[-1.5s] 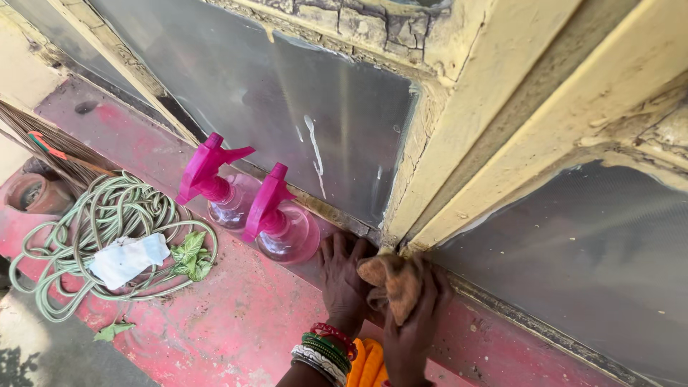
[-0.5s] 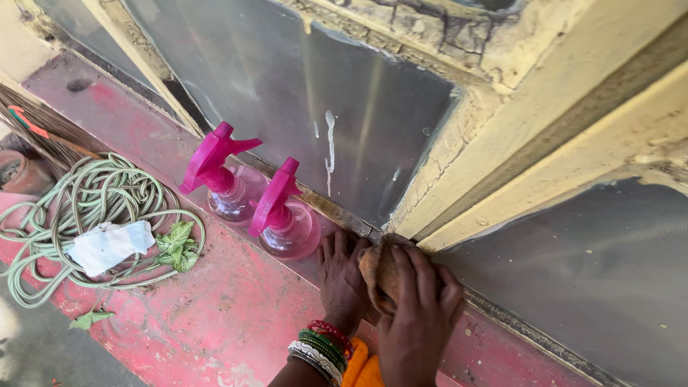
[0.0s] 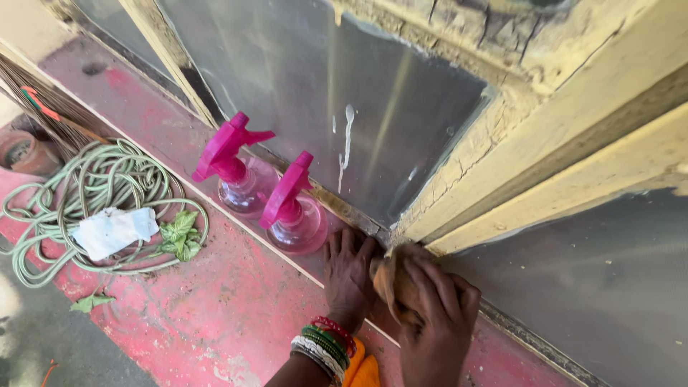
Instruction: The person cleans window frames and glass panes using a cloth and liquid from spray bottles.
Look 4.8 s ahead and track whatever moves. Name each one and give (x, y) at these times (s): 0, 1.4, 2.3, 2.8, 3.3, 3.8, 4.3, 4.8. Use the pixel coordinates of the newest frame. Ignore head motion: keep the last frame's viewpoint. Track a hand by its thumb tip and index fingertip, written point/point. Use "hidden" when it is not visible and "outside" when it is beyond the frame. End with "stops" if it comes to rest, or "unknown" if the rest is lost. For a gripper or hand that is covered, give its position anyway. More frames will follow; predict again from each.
brown cloth: (394, 282) (376, 259) (416, 300) (411, 313) (353, 262) (370, 242) (367, 281) (356, 286)
left hand: (382, 262)/(375, 245) (387, 268)/(373, 232) (375, 264)/(377, 246) (384, 269)/(375, 245) (378, 258)/(374, 233) (382, 263)/(372, 230) (381, 266)/(376, 246) (378, 265)/(375, 244)
right hand: (413, 312)/(411, 263) (386, 296)/(392, 236) (420, 304)/(449, 288) (402, 312)/(430, 292) (352, 295)/(368, 243) (367, 267)/(377, 270) (376, 293)/(388, 255) (376, 285)/(383, 254)

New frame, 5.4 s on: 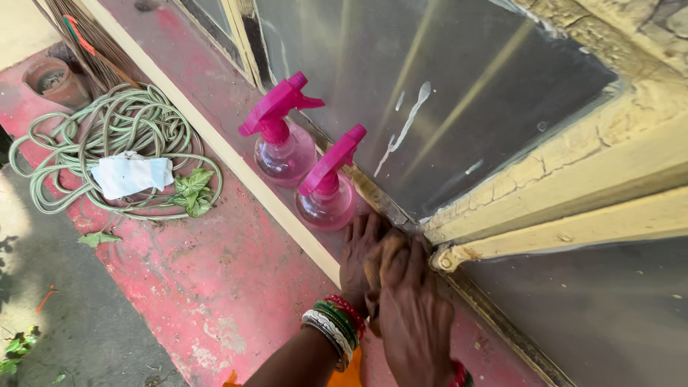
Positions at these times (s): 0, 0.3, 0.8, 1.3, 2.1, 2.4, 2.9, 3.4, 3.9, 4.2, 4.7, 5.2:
brown cloth: (381, 269) (383, 275) (385, 286) (385, 302) (390, 305) (388, 317) (386, 314) (389, 318) (394, 325) (416, 335) (385, 282) (421, 329)
right hand: (391, 283)/(408, 243) (396, 288)/(409, 247) (404, 300)/(413, 248) (410, 301)/(418, 252) (410, 287)/(411, 243) (416, 304)/(418, 248) (400, 286)/(407, 248) (406, 296)/(407, 251) (408, 301)/(407, 259) (434, 329)/(429, 294) (407, 282)/(413, 252) (454, 329)/(460, 302)

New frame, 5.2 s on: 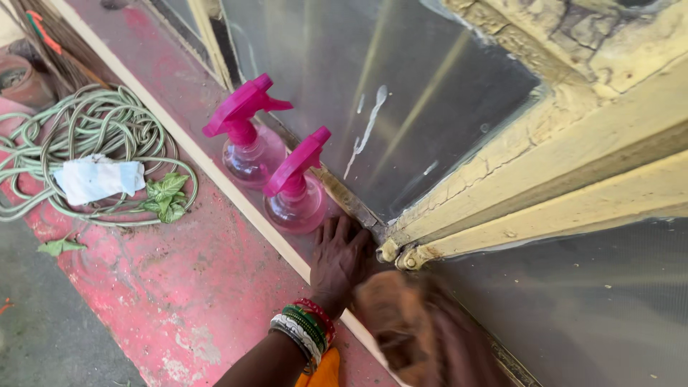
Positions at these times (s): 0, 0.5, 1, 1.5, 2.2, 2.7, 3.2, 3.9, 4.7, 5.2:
brown cloth: (398, 322) (412, 281) (419, 287) (415, 284) (429, 297) (430, 297) (460, 319) (489, 350) (475, 336) (474, 343)
left hand: (369, 246)/(365, 236) (369, 248)/(369, 241) (369, 248)/(368, 242) (367, 247)/(366, 243) (363, 238)/(364, 239) (378, 251)/(369, 236) (387, 256)/(368, 234) (394, 250)/(371, 239) (387, 252)/(363, 236) (379, 253)/(359, 241)
right hand: (430, 321)/(436, 295) (415, 306)/(425, 275) (414, 309)/(428, 278) (408, 312)/(420, 277) (430, 314)/(437, 288) (428, 316)/(437, 291) (456, 339)/(472, 314) (503, 347)/(520, 350) (473, 341)/(505, 335) (470, 357)/(500, 340)

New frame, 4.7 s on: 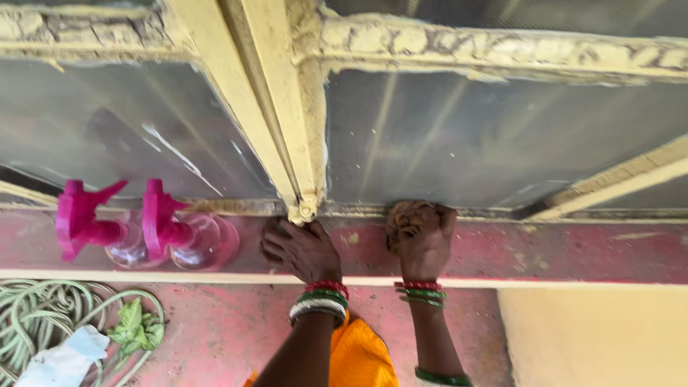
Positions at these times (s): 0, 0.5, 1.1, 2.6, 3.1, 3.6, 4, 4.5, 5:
brown cloth: (406, 223) (406, 227) (418, 236) (443, 224) (507, 232) (447, 226) (423, 223) (469, 227) (491, 227)
left hand: (312, 220)/(288, 223) (308, 224)/(289, 228) (352, 215)/(310, 225) (353, 207)/(311, 216) stops
right hand: (408, 226)/(420, 207) (411, 238)/(418, 212) (423, 251)/(423, 233) (446, 221)/(455, 214) (509, 224)/(516, 219) (456, 221)/(461, 214) (416, 229)/(427, 218) (470, 216)/(478, 211) (499, 226)/(510, 217)

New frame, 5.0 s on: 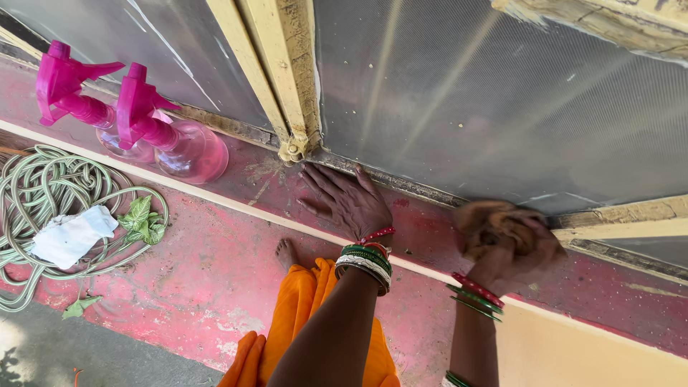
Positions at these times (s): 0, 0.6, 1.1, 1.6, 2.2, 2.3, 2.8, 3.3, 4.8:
brown cloth: (500, 230) (507, 232) (429, 209) (448, 214) (455, 218) (432, 209) (472, 217) (476, 220) (506, 231)
right hand: (509, 232)/(526, 225) (524, 238)/(533, 230) (443, 215)/(454, 202) (457, 212)/(467, 202) (465, 209)/(468, 204) (441, 209)/(449, 199) (491, 207)/(492, 203) (504, 210)/(515, 214) (536, 227)/(536, 231)

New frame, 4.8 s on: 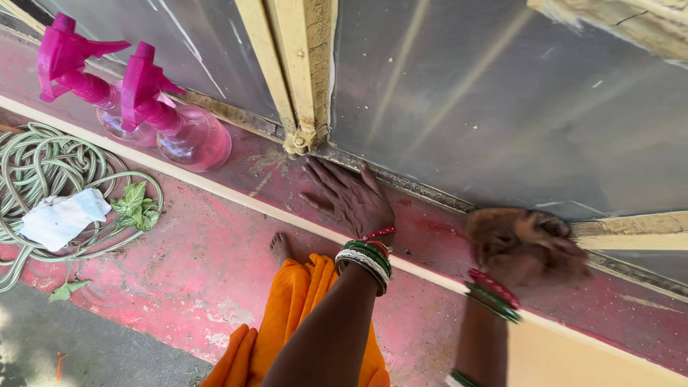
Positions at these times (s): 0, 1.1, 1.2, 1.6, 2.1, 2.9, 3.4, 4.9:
brown cloth: (516, 236) (673, 350) outside outside outside outside outside outside
left hand: (361, 162)/(312, 156) (338, 191)/(341, 171) (376, 193)/(386, 180) outside outside outside outside outside
right hand: (547, 234)/(547, 238) outside outside outside outside outside outside outside

